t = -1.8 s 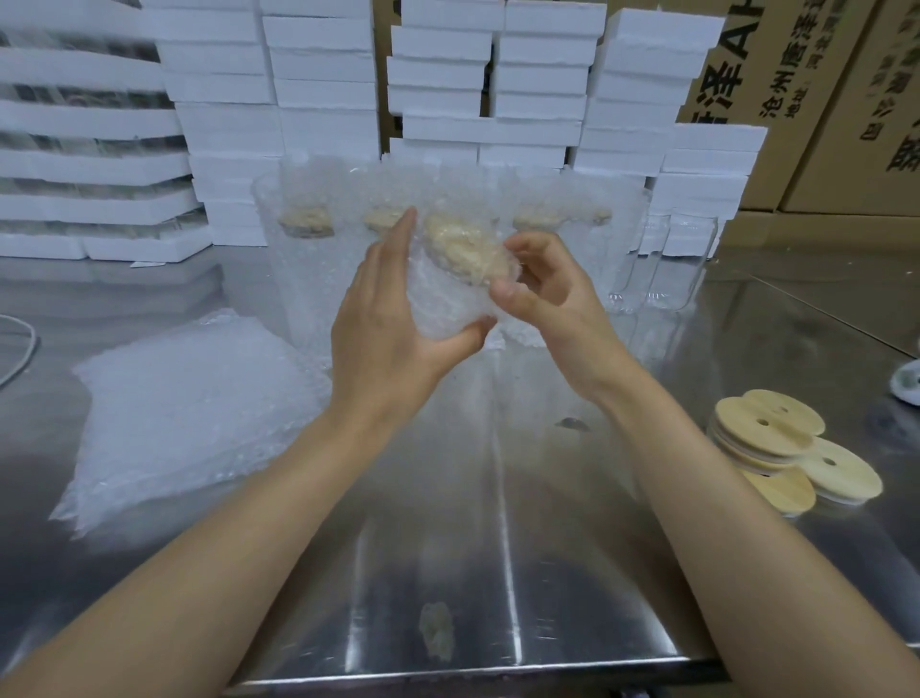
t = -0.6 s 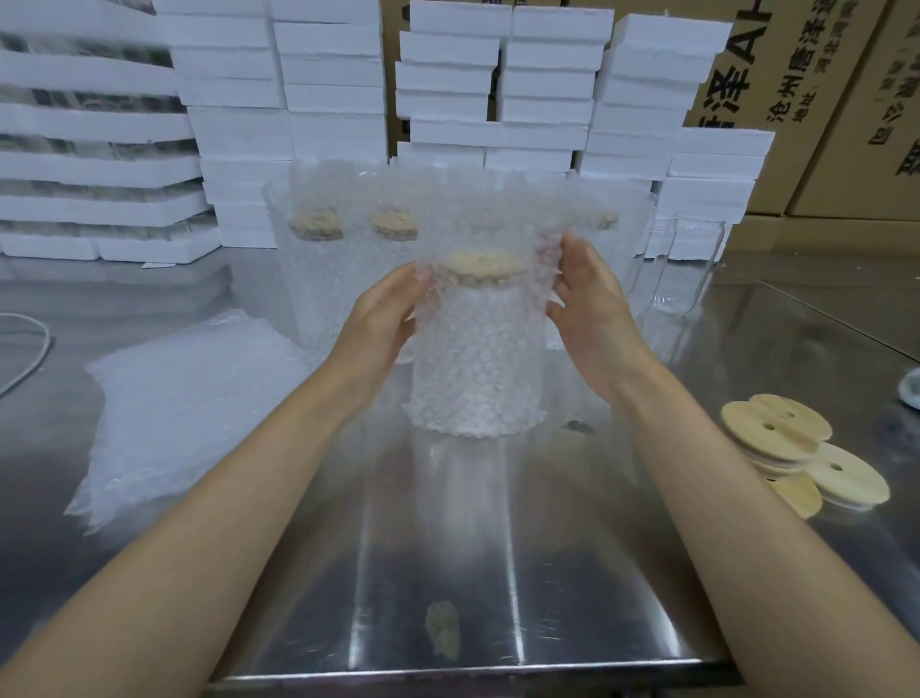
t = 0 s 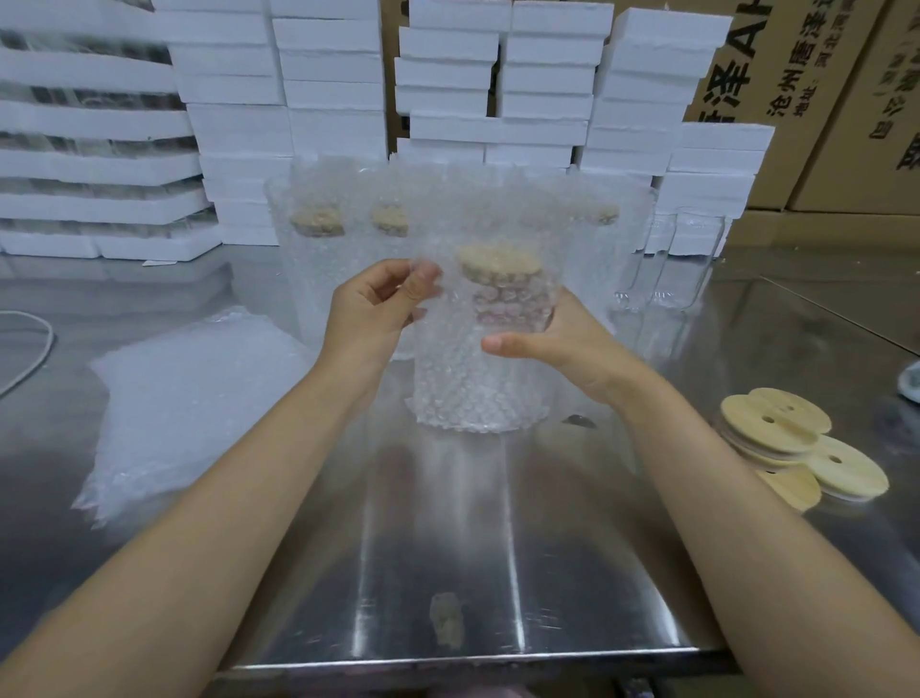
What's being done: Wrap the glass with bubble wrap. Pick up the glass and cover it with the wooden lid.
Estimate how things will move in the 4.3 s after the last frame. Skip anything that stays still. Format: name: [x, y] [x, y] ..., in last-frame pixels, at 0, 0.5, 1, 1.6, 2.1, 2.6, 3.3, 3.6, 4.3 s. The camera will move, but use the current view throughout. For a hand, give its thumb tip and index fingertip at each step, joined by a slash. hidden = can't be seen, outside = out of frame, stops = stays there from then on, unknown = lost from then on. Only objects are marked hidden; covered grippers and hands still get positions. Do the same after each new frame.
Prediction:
bubble-wrapped glass with wooden lid: [486, 328] [654, 240] [557, 286] [563, 284] stops
clear drinking glass: [643, 262] [643, 262] [643, 262] [643, 262] [643, 262] [633, 259] [653, 262] [698, 257] [452, 308]
left hand: [434, 264]/[432, 264] [474, 340]/[470, 324] [489, 358]/[490, 353] [533, 397]/[544, 365] [526, 390]/[547, 346] [517, 388]/[542, 347] [522, 384]/[544, 336] [519, 382]/[554, 326] [394, 283]/[440, 297]
right hand: [475, 346]/[481, 281] [615, 225]/[674, 207] [547, 288]/[613, 248] [527, 308]/[603, 261] [636, 296]/[667, 292] [629, 276]/[678, 268] [619, 286]/[682, 287] [617, 288]/[696, 293] [444, 330]/[484, 267]

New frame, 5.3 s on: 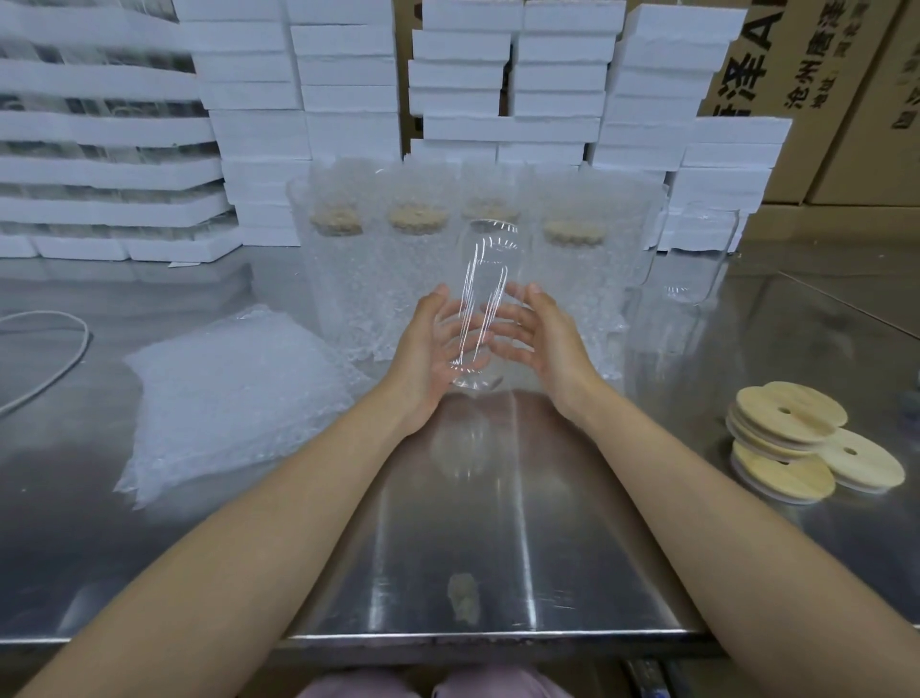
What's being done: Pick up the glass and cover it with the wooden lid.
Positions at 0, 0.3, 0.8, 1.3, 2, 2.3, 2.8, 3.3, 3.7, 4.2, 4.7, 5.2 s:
clear drinking glass: [483, 305] [489, 312] [487, 311] [442, 305] [484, 310] [476, 303] [456, 262] [488, 288] [493, 302] [447, 278] [485, 310] [482, 312]
round wooden lid: [783, 412] [783, 412] [783, 412] [783, 412] [783, 412] [783, 412] [783, 412] [783, 412] [783, 412] [783, 412] [703, 381] [621, 349]
left hand: [445, 288]/[475, 304] [449, 298]/[499, 330] [468, 289]/[460, 275] [412, 273]/[434, 286] [509, 358]/[467, 259] [508, 343]/[454, 254] [420, 242]/[460, 259] [447, 270]/[527, 327] [431, 269]/[524, 312] [443, 258]/[439, 272] [504, 315]/[457, 285] [501, 311]/[453, 283]
right hand: [528, 283]/[498, 286] [522, 281]/[487, 283] [492, 290]/[521, 263] [469, 317]/[448, 299] [456, 350]/[491, 264] [464, 343]/[494, 263] [476, 337]/[534, 225] [471, 332]/[523, 236] [475, 338]/[514, 248] [508, 349]/[505, 291] [700, 375]/[681, 351] [605, 413]/[595, 391]

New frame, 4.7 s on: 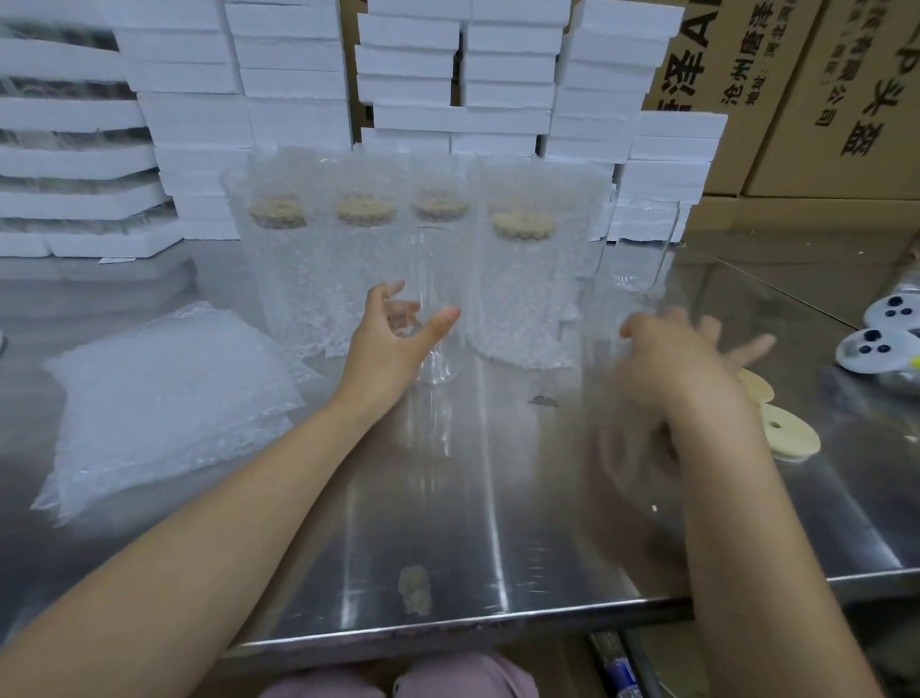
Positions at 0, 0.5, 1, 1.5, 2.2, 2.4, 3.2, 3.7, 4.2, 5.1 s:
clear drinking glass: [434, 302] [431, 304] [416, 300] [408, 298] [398, 297] [401, 297] [448, 325] [432, 317] [430, 317] [449, 293]
round wooden lid: [643, 364] [565, 336] [479, 305] [459, 272] [456, 249] [459, 247] [441, 242] [429, 238] [423, 239] [452, 222]
bubble wrap bag: [170, 393] [170, 393] [170, 393] [170, 393] [170, 393] [170, 393] [170, 393] [170, 393] [157, 385] [294, 348]
left hand: [453, 306]/[408, 277] [450, 302]/[404, 275] [436, 301]/[385, 265] [432, 303]/[378, 263] [424, 293]/[362, 260] [427, 294]/[370, 260] [458, 319]/[425, 274] [423, 333]/[417, 269] [256, 361]/[233, 350] [335, 340]/[343, 342]
right hand: [642, 360]/[626, 337] [556, 400]/[547, 378] [484, 270]/[481, 319] [485, 244]/[441, 266] [434, 296]/[478, 202] [441, 294]/[478, 218] [425, 276]/[443, 241] [415, 296]/[443, 229] [412, 303]/[445, 228] [427, 289]/[483, 220]

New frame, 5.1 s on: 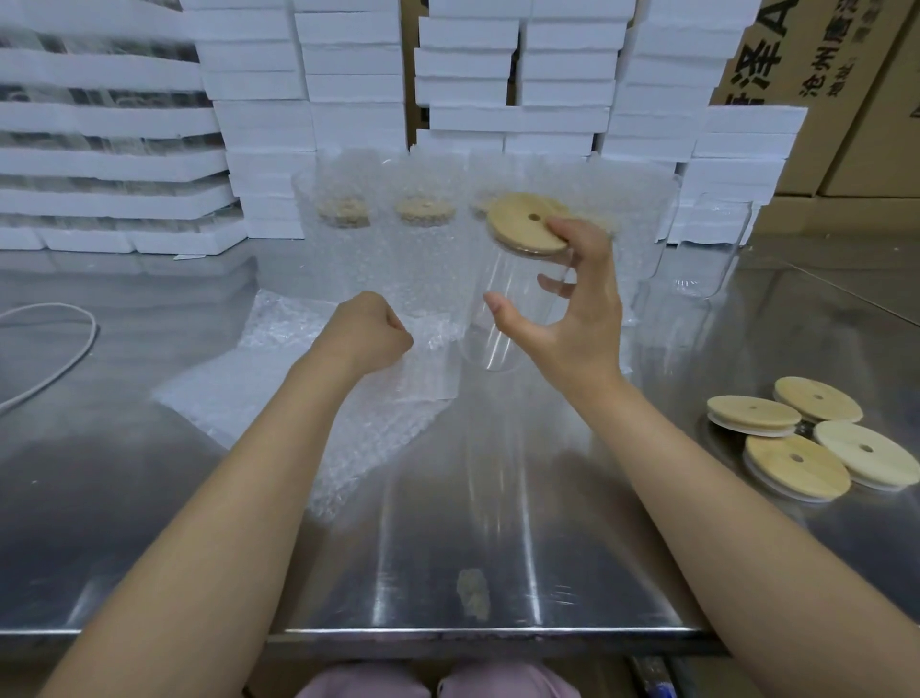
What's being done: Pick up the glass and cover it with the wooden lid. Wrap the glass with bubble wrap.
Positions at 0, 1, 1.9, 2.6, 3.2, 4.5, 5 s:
clear drinking glass: [512, 295] [513, 263] [502, 270] [553, 248] [517, 264] [467, 270] [461, 286]
round wooden lid: [530, 223] [594, 226] [577, 252] [634, 208] [591, 228] [466, 198] [457, 206]
bubble wrap bag: [359, 345] [402, 364] [445, 298] [495, 296] [480, 283] [470, 255] [468, 271]
stack of bubble wrap bags: [273, 410] [273, 410] [273, 410] [276, 395] [249, 370] stops
left hand: [392, 339]/[400, 341] [413, 299]/[408, 323] [505, 321]/[472, 208] [413, 407]/[389, 376] [508, 344]/[475, 221] [434, 209]/[429, 208] [456, 240]/[435, 238]
right hand: [490, 290]/[551, 222] [521, 258]/[604, 235] [507, 269]/[584, 261] [558, 242]/[639, 220] [514, 264]/[589, 226] [488, 283]/[508, 240] [507, 285]/[520, 278]

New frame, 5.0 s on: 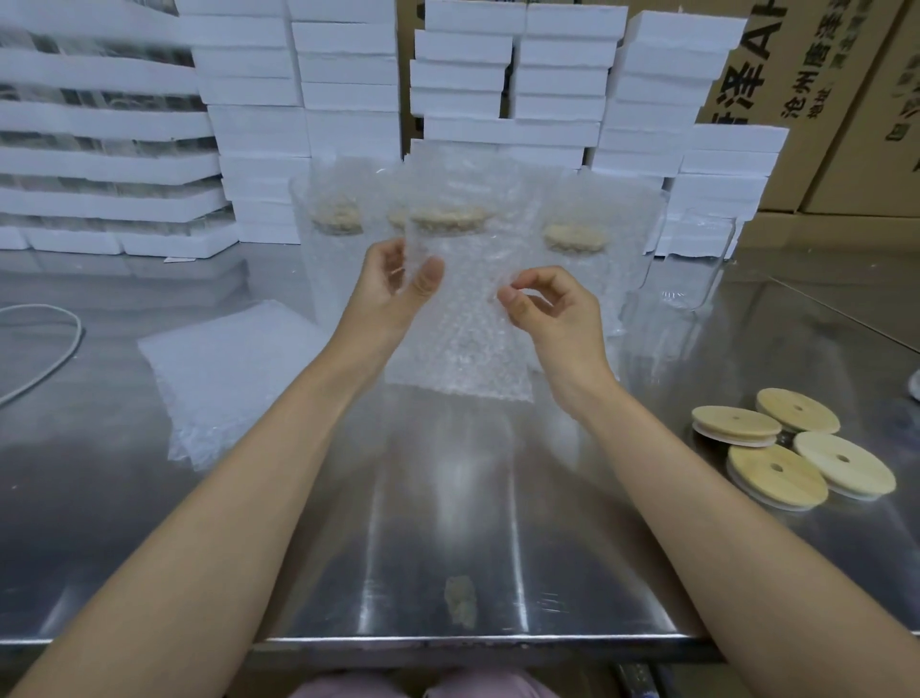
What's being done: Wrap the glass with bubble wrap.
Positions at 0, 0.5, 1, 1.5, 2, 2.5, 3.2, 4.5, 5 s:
clear drinking glass: [453, 295] [427, 299] [440, 305] [456, 304] [457, 294] stops
round wooden lid: [450, 217] [415, 216] [435, 236] [459, 238] stops
left hand: [449, 251]/[428, 247] [422, 241]/[419, 237] [458, 270]/[428, 241] [431, 257]/[399, 234] [432, 257]/[406, 243] [455, 306]/[418, 243] [535, 372]/[548, 300] [552, 384]/[566, 377] [547, 390]/[563, 386]
right hand: [498, 294]/[511, 288] [444, 368]/[454, 318] [467, 364]/[480, 300] [481, 348]/[491, 318] [478, 324]/[488, 355] [494, 344]/[488, 341] [586, 280]/[572, 271] unknown

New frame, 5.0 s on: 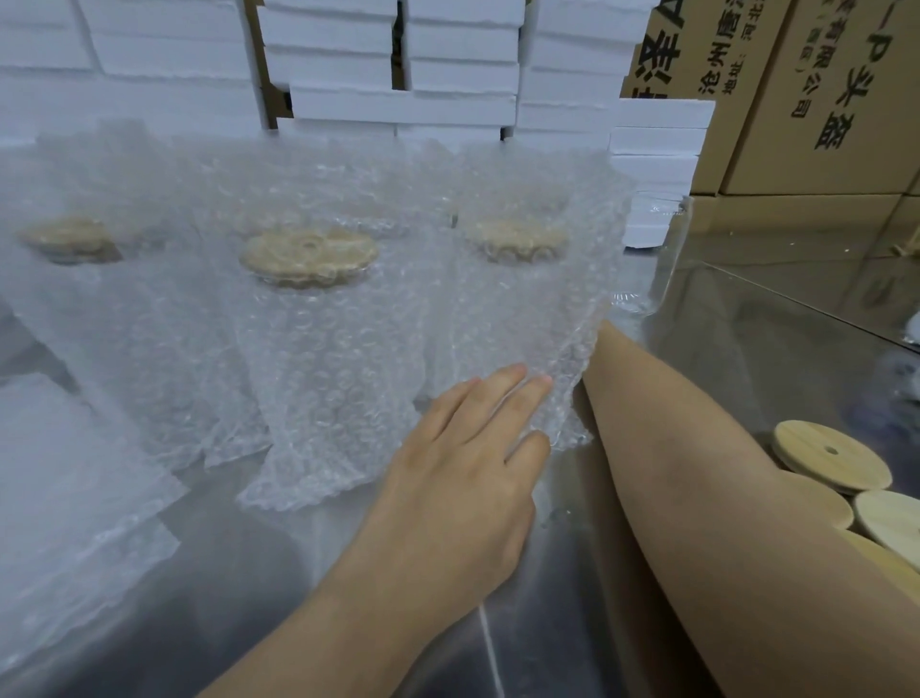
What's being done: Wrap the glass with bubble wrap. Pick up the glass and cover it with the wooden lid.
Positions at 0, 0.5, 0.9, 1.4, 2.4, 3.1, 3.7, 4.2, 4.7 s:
clear drinking glass: hidden [608, 258] [625, 290] [790, 174] [413, 333] [394, 385] [413, 437] [406, 349] [493, 387]
left hand: [500, 489]/[523, 470] [485, 489]/[510, 453] [481, 487]/[505, 444] [410, 438]/[449, 402] [355, 373]/[397, 371] [457, 498]/[383, 336] [453, 514]/[384, 310] [365, 407]/[293, 206] [426, 421]/[318, 250]

